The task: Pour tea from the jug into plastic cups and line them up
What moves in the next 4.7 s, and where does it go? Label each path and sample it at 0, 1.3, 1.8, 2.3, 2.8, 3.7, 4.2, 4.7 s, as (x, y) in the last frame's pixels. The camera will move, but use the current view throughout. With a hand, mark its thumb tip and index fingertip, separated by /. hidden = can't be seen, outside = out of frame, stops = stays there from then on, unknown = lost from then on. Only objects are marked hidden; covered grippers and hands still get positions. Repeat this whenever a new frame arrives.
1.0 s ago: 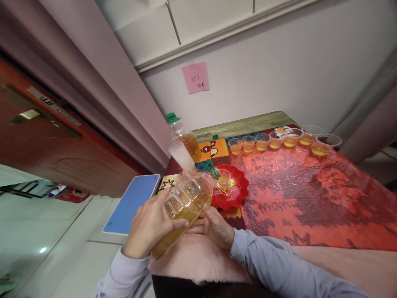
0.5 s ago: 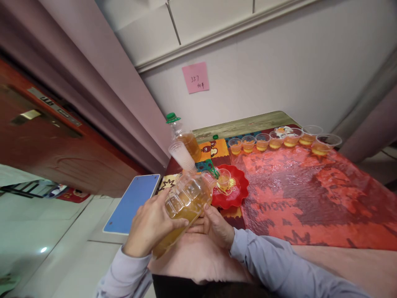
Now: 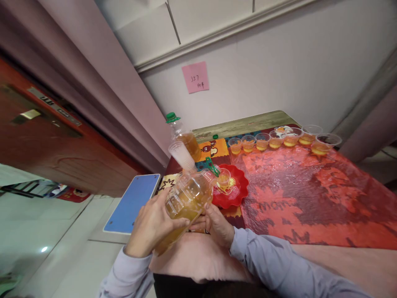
open clear tea jug with green handle: (185, 204) (165, 194) stops
clear plastic cup: (223, 179) (223, 179) (223, 180) (222, 178) (266, 149) (301, 146) (302, 145) (301, 152)
left hand: (184, 217)/(175, 188) (184, 209)/(158, 200) (184, 208)/(159, 199) (184, 207)/(159, 199) (184, 207)/(159, 198) (184, 207)/(157, 197) (184, 207)/(157, 197) (184, 209)/(160, 200)
right hand: (204, 202)/(192, 202) (183, 242)/(189, 241) (223, 183)/(224, 166) (218, 182)/(217, 163) (265, 149)/(274, 130) (296, 143)/(306, 131) (298, 140)/(307, 130) (237, 151)/(237, 150)

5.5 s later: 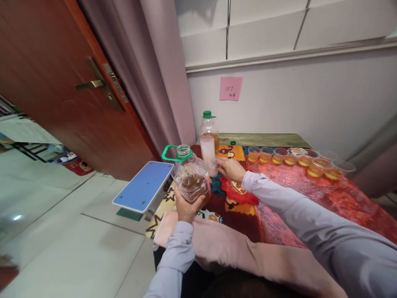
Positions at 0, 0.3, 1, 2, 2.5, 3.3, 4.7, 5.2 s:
open clear tea jug with green handle: (190, 176) (191, 177) (190, 177) (190, 177) (189, 177) (189, 177) (196, 197) (204, 193)
clear plastic cup: (214, 168) (214, 169) (211, 173) (211, 170) (240, 177) stops
left hand: (203, 195)/(180, 181) (203, 195)/(181, 182) (203, 196)/(179, 182) (203, 195)/(180, 182) (202, 195)/(180, 181) (202, 193)/(181, 181) (201, 210)/(185, 186) (202, 209)/(196, 182)
right hand: (217, 169)/(215, 169) (219, 169)/(217, 169) (212, 173)/(208, 172) (211, 169)/(210, 171) (245, 180)/(243, 182) (260, 182)/(258, 184) (211, 205)/(207, 190) (219, 199)/(211, 192)

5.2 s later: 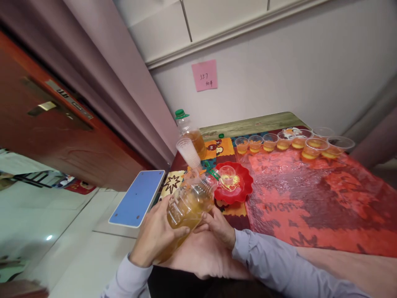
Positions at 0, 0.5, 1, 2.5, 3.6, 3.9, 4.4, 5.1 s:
left hand: (185, 226)/(178, 196) (187, 221)/(180, 196) (187, 219)/(181, 196) stops
right hand: (200, 214)/(196, 202) (204, 209)/(197, 203) (206, 205)/(197, 202) stops

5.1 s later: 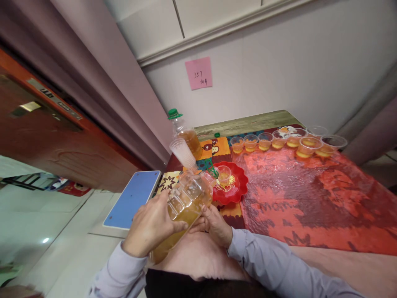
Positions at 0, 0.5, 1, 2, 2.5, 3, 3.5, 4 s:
open clear tea jug with green handle: (185, 207) (185, 207) (185, 207) (185, 202) (155, 198) (165, 194) (167, 192) (166, 190)
left hand: (182, 220)/(172, 193) (180, 221)/(172, 194) (182, 221)/(172, 193) (185, 218)/(176, 193) (167, 210)/(147, 202) (182, 207)/(157, 199) (183, 208)/(161, 199) (183, 207)/(162, 198)
right hand: (201, 205)/(191, 204) (200, 205)/(190, 204) (201, 205)/(191, 204) (202, 205)/(196, 200) (192, 226)/(195, 238) (187, 230)/(194, 239) (220, 178)/(223, 170) (218, 181)/(219, 166)

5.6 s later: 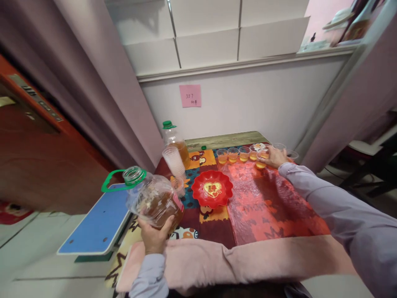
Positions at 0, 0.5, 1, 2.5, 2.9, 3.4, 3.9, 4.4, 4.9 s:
open clear tea jug with green handle: (154, 200) (158, 199) (160, 198) (159, 199) (159, 199) (158, 199) (158, 199) (159, 199) (171, 217)
clear plastic cup: hidden hidden (182, 187) (181, 180) (212, 181) stops
left hand: (172, 213)/(147, 205) (174, 216)/(149, 207) (174, 217)/(150, 208) (174, 217)/(149, 208) (174, 216)/(150, 208) (174, 216)/(149, 206) (174, 216)/(145, 207) (171, 210)/(149, 203) (175, 233)/(162, 205)
right hand: (258, 157)/(265, 148) (208, 174)/(206, 173) (181, 191)/(178, 192) (185, 179)/(186, 179) (215, 182)/(216, 183) (215, 187)/(216, 169) (203, 191)/(214, 169) (186, 209)/(189, 195) (189, 222)/(184, 197)

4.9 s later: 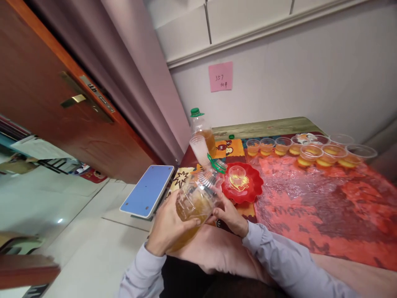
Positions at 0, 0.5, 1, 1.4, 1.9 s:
left hand: (199, 217)/(187, 190) (195, 216)/(189, 185) (196, 211)/(193, 181) (196, 209)/(193, 181) (198, 207)/(194, 183)
right hand: (212, 211)/(208, 185) (214, 204)/(204, 195) (216, 199)/(204, 194) (218, 197)/(205, 192) (219, 195)/(205, 192)

